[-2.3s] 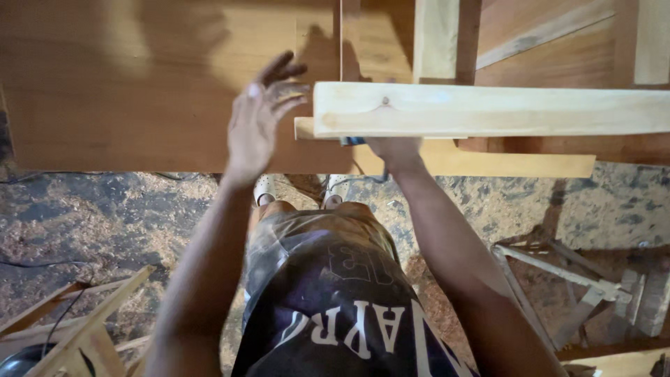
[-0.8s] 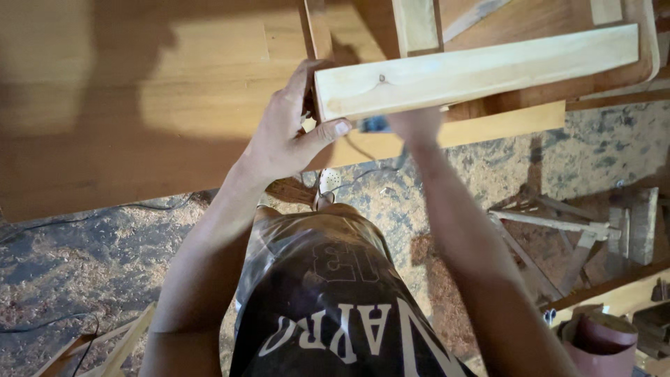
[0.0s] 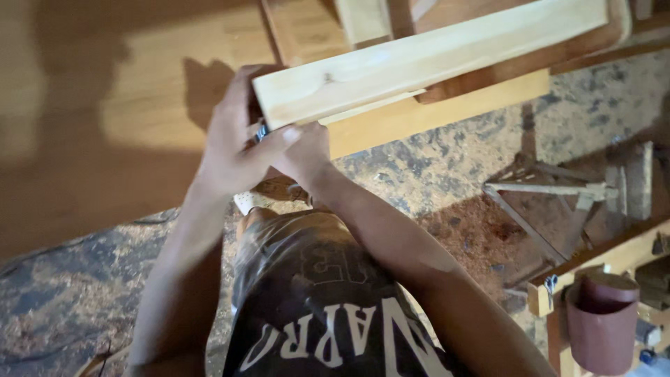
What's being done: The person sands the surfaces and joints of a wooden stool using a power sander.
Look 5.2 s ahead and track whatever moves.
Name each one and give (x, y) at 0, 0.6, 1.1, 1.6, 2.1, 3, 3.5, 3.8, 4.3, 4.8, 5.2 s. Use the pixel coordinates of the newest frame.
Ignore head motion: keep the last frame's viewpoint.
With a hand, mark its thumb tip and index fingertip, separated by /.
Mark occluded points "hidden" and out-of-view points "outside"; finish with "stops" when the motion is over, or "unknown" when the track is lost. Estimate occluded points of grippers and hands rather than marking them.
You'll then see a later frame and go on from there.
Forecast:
blue power sander: (264, 132) (377, 110) (283, 134) (334, 138) (378, 118) (348, 117) (341, 121) (278, 142) (336, 119) (340, 125) (317, 143)
left hand: (296, 130)/(282, 79) (292, 124)/(278, 68) (299, 129)/(285, 73) (293, 133)/(279, 80) (279, 134)/(264, 81) (277, 134)/(257, 82) (271, 136)/(253, 83) (271, 129)/(251, 82) (273, 124)/(253, 78) (281, 132)/(261, 81) (310, 141)/(281, 91)
right hand: (259, 132)/(266, 105) (378, 102)/(408, 72) (279, 138)/(298, 104) (331, 146)/(353, 125) (378, 112)/(403, 79) (349, 89)/(353, 71) (340, 94)/(346, 73) (274, 112)/(274, 97) (337, 92)/(341, 79) (340, 110)/(360, 86) (307, 108)/(318, 87)

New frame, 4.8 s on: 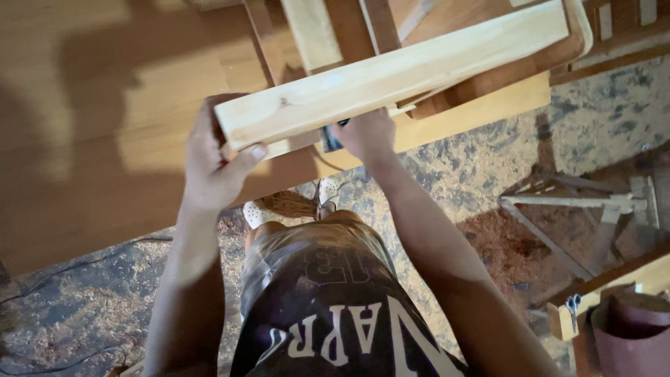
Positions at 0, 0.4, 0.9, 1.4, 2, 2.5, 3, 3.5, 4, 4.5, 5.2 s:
blue power sander: (335, 135) (312, 154) (314, 103) (306, 103) (291, 32) (297, 78) (300, 76) (286, 26) (293, 77) (297, 66) (286, 53)
left hand: (266, 147)/(246, 102) (294, 154)/(265, 110) (296, 161)/(269, 115) (300, 175)/(272, 132) (290, 171)/(280, 146) (293, 171)/(278, 146) (293, 168)/(279, 145) (291, 171)/(279, 147) (290, 170)/(279, 149) (289, 172)/(278, 150) (294, 175)/(279, 151)
right hand: (333, 121)/(351, 97) (300, 121)/(309, 101) (311, 115)/(330, 85) (307, 101)/(323, 71) (294, 34)/outside (302, 83)/(317, 52) (302, 77)/(316, 45) (288, 20)/outside (297, 76)/(308, 41) (301, 62)/(313, 30) (287, 53)/(301, 22)

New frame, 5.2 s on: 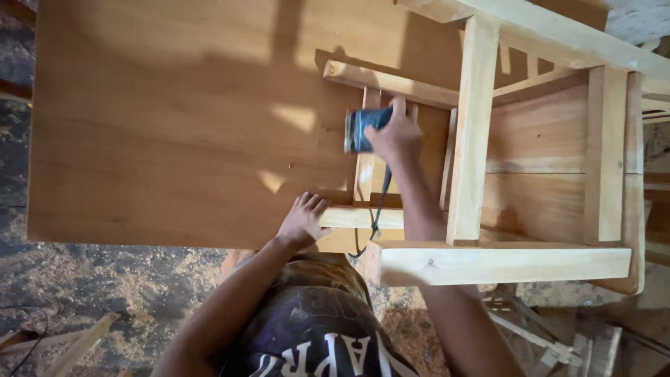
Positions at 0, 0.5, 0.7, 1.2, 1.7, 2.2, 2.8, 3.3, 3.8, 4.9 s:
blue power sander: (368, 129) (370, 155) (368, 178) (377, 163) (369, 171) (369, 167) (374, 174) (381, 185) (369, 142) (377, 103)
right hand: (370, 131)/(390, 108) (373, 161)/(395, 140) (372, 175)/(393, 157) (381, 164)/(404, 146) (371, 167)/(390, 149) (371, 165)/(393, 147) (377, 174)/(399, 156) (380, 190)/(404, 171) (370, 144)/(391, 125) (379, 97)/(403, 75)

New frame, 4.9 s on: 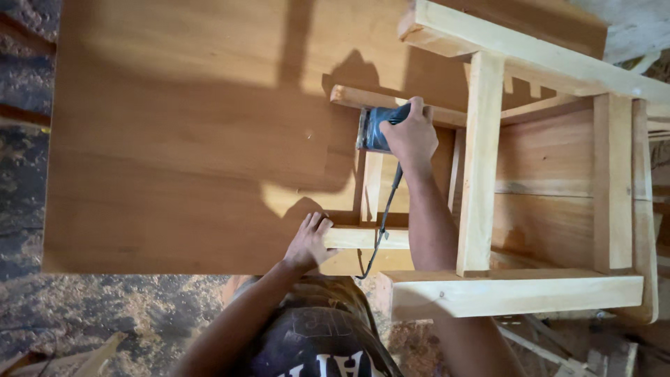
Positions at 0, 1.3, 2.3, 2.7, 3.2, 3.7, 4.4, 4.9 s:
blue power sander: (382, 128) (367, 152) (372, 154) (380, 142) (375, 182) (372, 143) (369, 152) (369, 155)
right hand: (384, 122)/(408, 101) (367, 153)/(390, 133) (374, 155)/(398, 135) (383, 141)/(406, 121) (376, 184)/(399, 166) (376, 144)/(399, 124) (371, 152)/(390, 131) (373, 156)/(392, 130)

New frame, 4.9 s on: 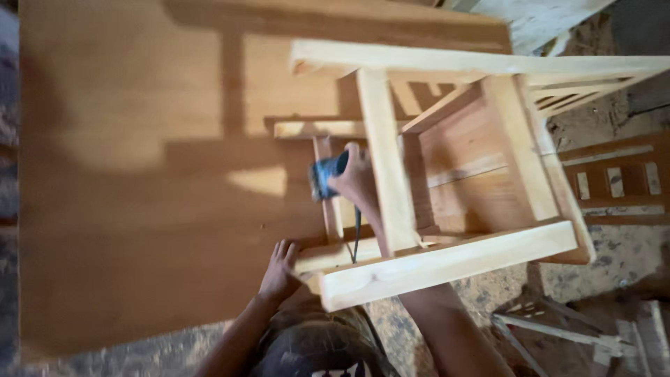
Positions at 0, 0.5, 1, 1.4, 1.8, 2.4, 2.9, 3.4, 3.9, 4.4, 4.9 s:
blue power sander: (330, 175) (383, 139) (348, 138) (292, 138) (294, 139) (320, 138) (342, 138) (300, 129) (293, 125) (336, 134) (291, 106)
left hand: (310, 272)/(300, 247) (310, 278)/(299, 254) (310, 285)/(300, 260) (311, 288)/(300, 263) (322, 280)/(314, 252) (330, 279)/(320, 251) (308, 289)/(300, 266) (312, 286)/(303, 261) (310, 282)/(300, 257) (290, 242)/(271, 218) (277, 148)/(267, 124)
right hand: (333, 175)/(347, 149) (377, 146)/(398, 122) (354, 124)/(374, 97) (286, 134)/(306, 100) (278, 142)/(291, 109) (239, 134)/(252, 95) (310, 123)/(331, 87) (298, 121)/(318, 86) (293, 120)/(310, 87) (331, 124)/(353, 97) (286, 101)/(300, 79)

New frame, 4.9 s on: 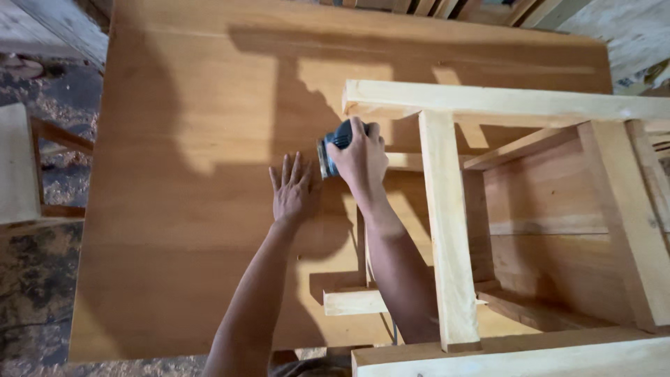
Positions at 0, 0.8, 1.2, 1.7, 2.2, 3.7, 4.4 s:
blue power sander: (337, 151) (397, 150) (388, 152) (395, 151) (450, 150) (325, 143) (381, 145)
right hand: (332, 145)/(350, 121) (386, 143)/(408, 126) (383, 145)/(400, 131) (403, 146)/(433, 125) (443, 153)/(476, 125) (318, 141)/(339, 115) (373, 140)/(401, 117)

